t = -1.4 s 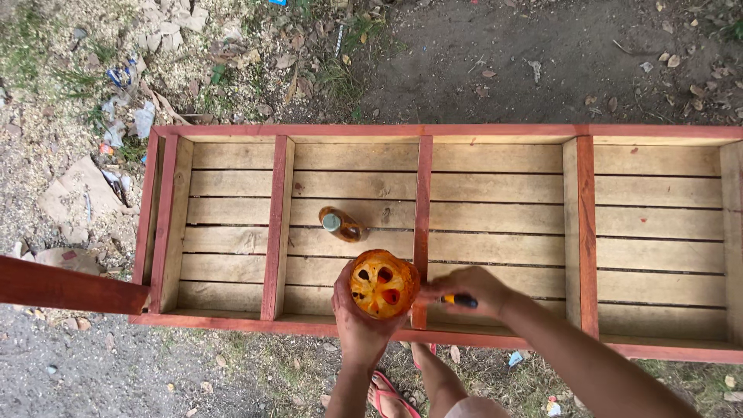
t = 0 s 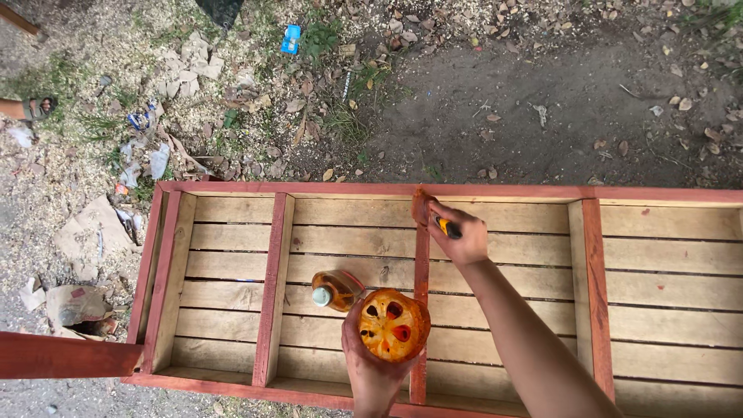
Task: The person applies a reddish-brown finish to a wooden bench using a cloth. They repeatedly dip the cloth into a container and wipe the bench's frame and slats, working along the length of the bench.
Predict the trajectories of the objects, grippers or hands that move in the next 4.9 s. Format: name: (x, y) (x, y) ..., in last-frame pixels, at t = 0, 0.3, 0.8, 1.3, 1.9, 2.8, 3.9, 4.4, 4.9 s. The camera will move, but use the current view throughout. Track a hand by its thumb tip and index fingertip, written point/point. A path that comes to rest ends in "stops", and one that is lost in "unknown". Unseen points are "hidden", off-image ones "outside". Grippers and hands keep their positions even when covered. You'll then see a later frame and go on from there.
orange-stained plastic container: (391, 325) (393, 316) (395, 309) (399, 308) (392, 328) outside outside outside outside
paintbrush with yellow and black handle: (438, 219) (440, 317) (437, 241) (443, 199) (445, 195) (428, 392) outside outside outside
left hand: (423, 347)/(363, 300) (421, 335)/(362, 291) (424, 331)/(364, 284) (426, 326)/(368, 282) (419, 349)/(356, 301) outside outside outside outside
right hand: (430, 221)/(431, 200) (433, 314)/(431, 292) (425, 244)/(430, 220) (433, 201)/(439, 180) (433, 190)/(442, 173) (407, 393)/(422, 374) outside outside outside

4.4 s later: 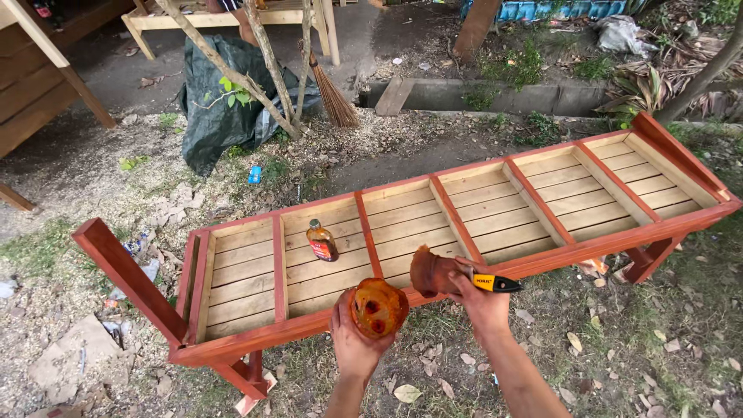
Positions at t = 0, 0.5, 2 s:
orange-stained plastic container: (377, 309) (325, 294) (219, 277)
paintbrush with yellow and black handle: (464, 279) (380, 290) (244, 273)
left hand: (393, 330)/(350, 289) (342, 321)/(301, 271) (241, 303)/(188, 257)
right hand: (452, 275)/(456, 259) (366, 298)/(365, 274) (235, 288)/(229, 265)

